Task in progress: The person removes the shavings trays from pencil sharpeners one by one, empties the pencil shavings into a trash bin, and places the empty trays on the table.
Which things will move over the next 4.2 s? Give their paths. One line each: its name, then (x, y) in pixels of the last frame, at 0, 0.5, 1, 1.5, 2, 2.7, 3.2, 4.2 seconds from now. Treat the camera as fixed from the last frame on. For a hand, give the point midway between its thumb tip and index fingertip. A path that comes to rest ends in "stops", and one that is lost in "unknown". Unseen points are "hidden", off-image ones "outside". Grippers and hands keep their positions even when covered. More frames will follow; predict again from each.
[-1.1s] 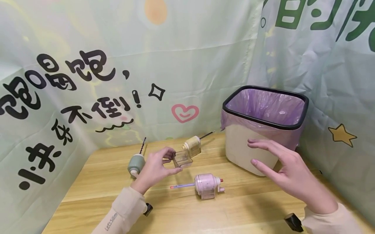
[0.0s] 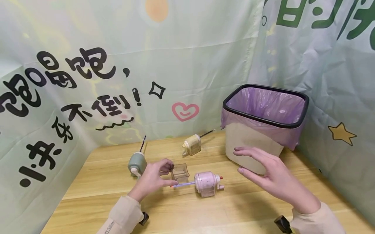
smoky gray transparent shavings tray: (180, 172) (179, 178) (179, 185) (180, 187) stops
left hand: (179, 176) (178, 181) (178, 188) (179, 192) (179, 194) (177, 192) (172, 177) (185, 147)
right hand: (240, 164) (240, 165) (237, 166) (234, 166) (233, 166) (229, 164) (228, 164) (225, 169)

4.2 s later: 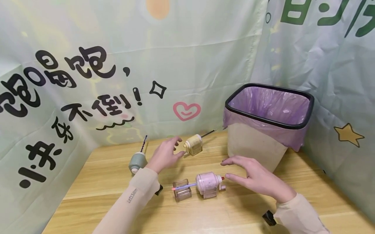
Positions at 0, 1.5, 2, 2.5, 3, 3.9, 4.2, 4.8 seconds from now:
yellow pencil sharpener with pencil: (193, 144) (195, 142) (195, 142) (195, 143) (191, 140) (181, 140) (180, 146) (177, 153)
yellowish transparent shavings tray: (196, 150) (198, 149) (198, 149) (198, 149) (195, 145) (188, 146) (187, 153) (185, 162)
left hand: (187, 147) (197, 144) (197, 145) (196, 146) (193, 142) (184, 141) (183, 146) (181, 155)
right hand: (227, 171) (231, 174) (231, 174) (231, 174) (230, 174) (223, 169) (219, 163) (209, 161)

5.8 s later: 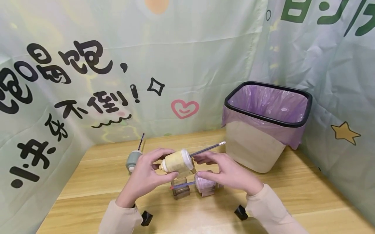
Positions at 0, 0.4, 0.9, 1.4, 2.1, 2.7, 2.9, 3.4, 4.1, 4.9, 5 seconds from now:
yellow pencil sharpener with pencil: (178, 163) (181, 164) (183, 165) stops
yellowish transparent shavings tray: (187, 172) (192, 174) hidden hidden (201, 171) stops
left hand: (181, 165) (184, 167) (187, 168) (189, 167) stops

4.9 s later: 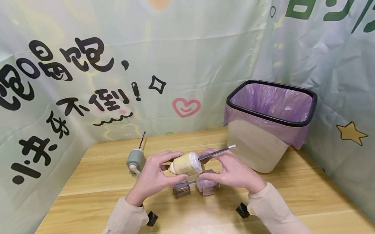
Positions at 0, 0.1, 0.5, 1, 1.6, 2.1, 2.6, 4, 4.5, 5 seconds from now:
yellow pencil sharpener with pencil: (186, 164) (186, 165) (185, 165) (186, 165) (187, 165) (179, 161) (176, 155) stops
yellowish transparent shavings tray: (202, 168) (202, 169) (202, 168) (202, 168) (203, 168) (202, 162) (204, 157) (207, 157) (208, 157) (211, 155)
left hand: (190, 167) (190, 168) (190, 168) (190, 168) (190, 168) (183, 162) (179, 155) (176, 155) (176, 156) (178, 152)
right hand: (200, 169) (200, 169) (201, 169) (201, 169) (201, 169) (211, 161) (214, 156) (216, 157) (217, 157) (220, 155)

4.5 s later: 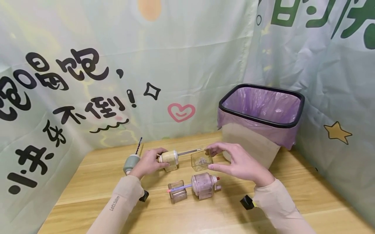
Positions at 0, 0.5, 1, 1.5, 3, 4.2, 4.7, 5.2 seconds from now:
yellowish transparent shavings tray: (202, 160) (205, 158) (209, 154) (223, 145) (269, 99) (273, 99) stops
left hand: (172, 160) (174, 156) (180, 141) (195, 127) (228, 105) (229, 101) stops
right hand: (210, 159) (214, 157) (218, 153) (233, 145) (282, 98) (282, 98) (281, 100) (276, 101)

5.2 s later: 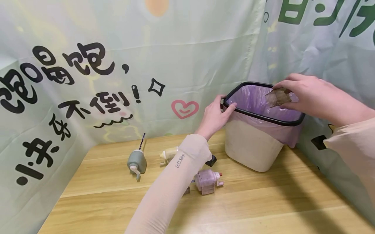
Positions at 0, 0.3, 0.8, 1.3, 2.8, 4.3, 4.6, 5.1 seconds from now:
yellowish transparent shavings tray: (278, 98) (279, 98) (278, 98) (276, 98) (275, 98) (258, 100) (252, 103) (243, 108)
left hand: (234, 99) (234, 99) (235, 99) (234, 99) (234, 99) (221, 105) (218, 106) (212, 109)
right hand: (282, 99) (283, 100) (283, 100) (281, 98) (281, 100) (264, 100) (261, 105) (249, 111)

